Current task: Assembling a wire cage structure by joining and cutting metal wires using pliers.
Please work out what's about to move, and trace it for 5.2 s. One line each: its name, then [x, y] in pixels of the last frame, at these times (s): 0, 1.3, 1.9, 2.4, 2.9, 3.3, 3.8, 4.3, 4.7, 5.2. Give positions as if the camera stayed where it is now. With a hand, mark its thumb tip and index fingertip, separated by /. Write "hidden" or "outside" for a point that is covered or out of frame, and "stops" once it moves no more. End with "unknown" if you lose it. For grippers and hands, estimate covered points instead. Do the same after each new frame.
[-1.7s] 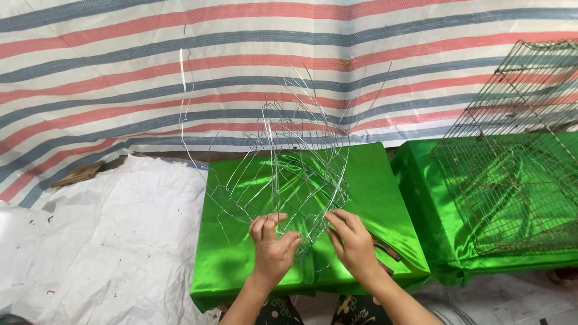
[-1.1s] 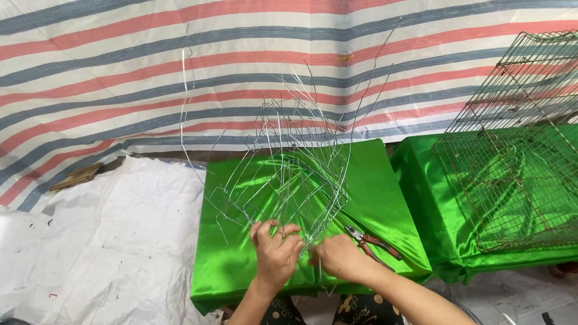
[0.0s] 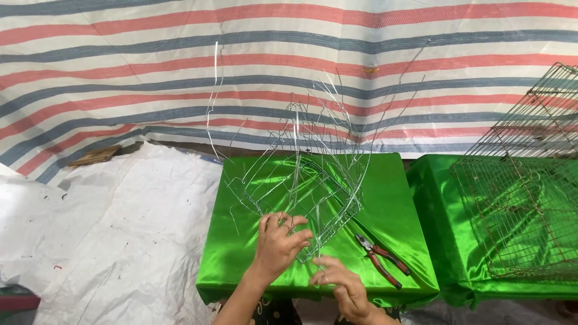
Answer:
unfinished silver wire cage: [301, 185] [295, 175] [301, 181] [300, 185] [306, 182] stops
red and black pliers: [378, 256] hidden [372, 254] [380, 249] [334, 284] [311, 269] [313, 266] [316, 267] stops
left hand: [311, 240]/[311, 234] [316, 241]/[313, 232] [315, 218]/[315, 214] [317, 219]/[316, 221] [320, 225]/[321, 222] [320, 227]/[319, 223] [319, 225]/[318, 227] [320, 224]/[320, 225] [320, 224]/[320, 224] [319, 223]/[317, 229]
right hand: [335, 288]/[317, 282] [293, 189]/[281, 188] [366, 266]/[378, 257] [380, 255]/[386, 257] [339, 318]/[322, 284] [314, 302]/[308, 285] [317, 294]/[313, 284] [319, 295]/[314, 286] [323, 295]/[318, 284] [310, 288]/[311, 286]

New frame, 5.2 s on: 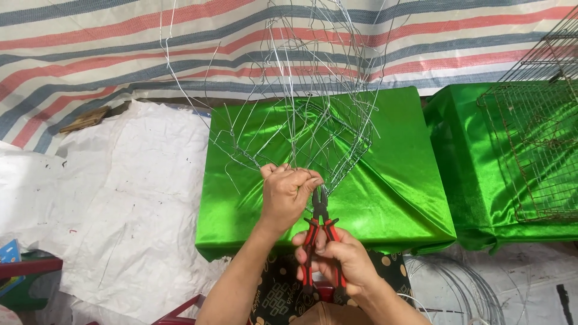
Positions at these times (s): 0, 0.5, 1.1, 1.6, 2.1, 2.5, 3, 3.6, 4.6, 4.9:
unfinished silver wire cage: [301, 125] [300, 125] [301, 130] [298, 130] [300, 128] [302, 125] [300, 126] [302, 126] [291, 133] [296, 130]
red and black pliers: [322, 231] [322, 233] [338, 239] [325, 231] [324, 229] [321, 232] [323, 228] [323, 231] [354, 225] [323, 223]
left hand: [322, 178]/[320, 184] [322, 178]/[322, 178] [321, 183]/[321, 166] [321, 181]/[322, 180] [322, 180]/[323, 179] [323, 179]/[324, 177] [322, 177]/[323, 176] [323, 179]/[322, 182] [319, 177]/[325, 170] [318, 174]/[324, 163]
right hand: [314, 251]/[316, 249] [318, 255]/[311, 247] [337, 273]/[317, 246] [331, 273]/[331, 261] [329, 262]/[325, 250] [320, 268]/[316, 258] [325, 265]/[317, 246] [320, 260]/[323, 254] [354, 258]/[342, 243] [325, 259]/[314, 244]

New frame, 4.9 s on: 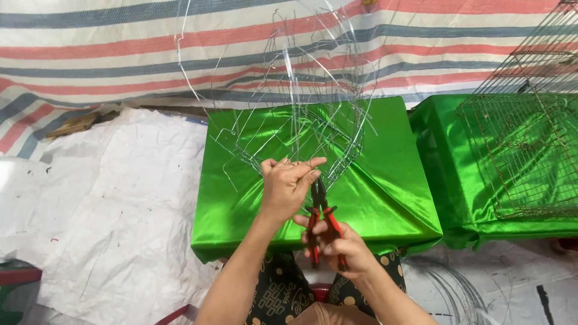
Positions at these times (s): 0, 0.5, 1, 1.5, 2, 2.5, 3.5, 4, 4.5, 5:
unfinished silver wire cage: [298, 129] [305, 127] [310, 125] [311, 124] [307, 127] [318, 117] [317, 99] [298, 98] [286, 90] [289, 98]
red and black pliers: [322, 218] [336, 214] [349, 211] [352, 208] [351, 223] [357, 218] [356, 207] [388, 185] [402, 151] [402, 151]
left hand: [319, 170]/[324, 160] [320, 170]/[323, 158] [327, 173]/[330, 167] [323, 170]/[326, 169] [330, 154]/[328, 135] [324, 132]/[340, 138] [286, 100]/[290, 96] [307, 138]/[324, 130] [296, 122]/[308, 123] [288, 119]/[298, 120]
right hand: [325, 252]/[314, 237] [301, 236]/[303, 233] [303, 238]/[293, 236] [300, 232]/[287, 235] [308, 242]/[293, 227] [310, 239]/[296, 226] [322, 252]/[308, 230] [374, 210]/[385, 197] [342, 182]/[341, 172] [297, 164]/[296, 170]

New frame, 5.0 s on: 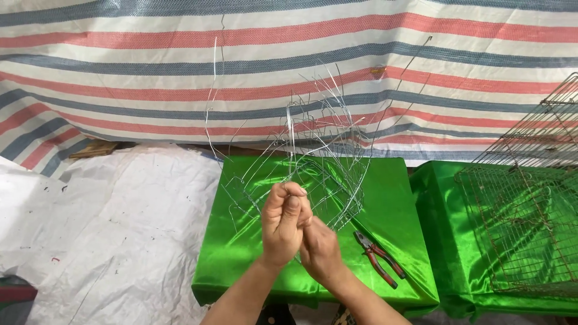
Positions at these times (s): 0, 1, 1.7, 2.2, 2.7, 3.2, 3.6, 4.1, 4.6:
unfinished silver wire cage: [298, 176] [301, 178] [307, 186] [302, 187] [302, 185] [297, 185] [298, 185] [296, 185] [301, 189]
left hand: [296, 199]/[304, 200] [290, 191]/[297, 190] [250, 223]/[243, 205] [307, 253]/[284, 230] [318, 238]/[292, 216] [292, 243]/[263, 227] [290, 262]/[280, 255] [290, 250]/[286, 240] [294, 249]/[286, 244]
right hand: [300, 228]/[299, 233] [298, 231]/[291, 225] [364, 221]/[361, 213] [367, 237]/[362, 229] [324, 242]/[323, 235] [323, 241]/[319, 230] [323, 252]/[319, 243] [303, 248]/[296, 238] [303, 246]/[305, 245]

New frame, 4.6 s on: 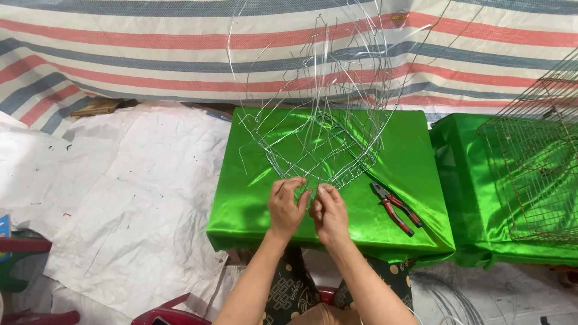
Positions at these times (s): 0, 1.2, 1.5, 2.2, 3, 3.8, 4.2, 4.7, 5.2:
left hand: [310, 191]/[302, 186] [317, 187]/[305, 183] [301, 195]/[300, 186] [317, 193]/[317, 184] [321, 187]/[318, 183] [319, 186]/[307, 172] [319, 189]/[306, 172] [313, 194]/[303, 180] [324, 200]/[318, 186]
right hand: [320, 188]/[321, 188] [323, 188]/[326, 188] [327, 187]/[330, 186] [326, 189]/[323, 199] [324, 188]/[318, 201] [331, 189]/[337, 196] [329, 190]/[335, 190] [391, 209]/[400, 205] [395, 217]/[401, 214]

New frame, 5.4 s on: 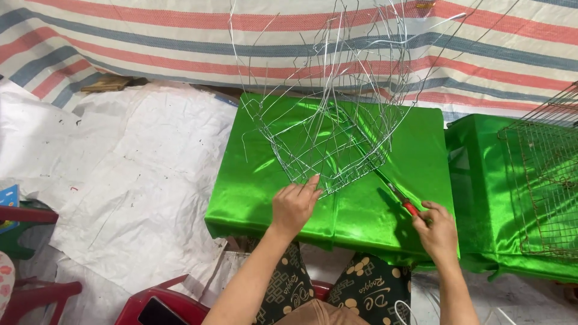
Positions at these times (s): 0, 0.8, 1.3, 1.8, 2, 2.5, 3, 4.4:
red and black pliers: [407, 206] [396, 220] [363, 197] [362, 195] [362, 194] [358, 193] [357, 198] [342, 197]
right hand: [416, 217]/[420, 217] [389, 245]/[378, 235] [390, 203]/[385, 202] [393, 202]/[386, 201] [389, 204]/[381, 199] [381, 200]/[374, 193] [374, 198]/[380, 199] [343, 195]/[347, 198]

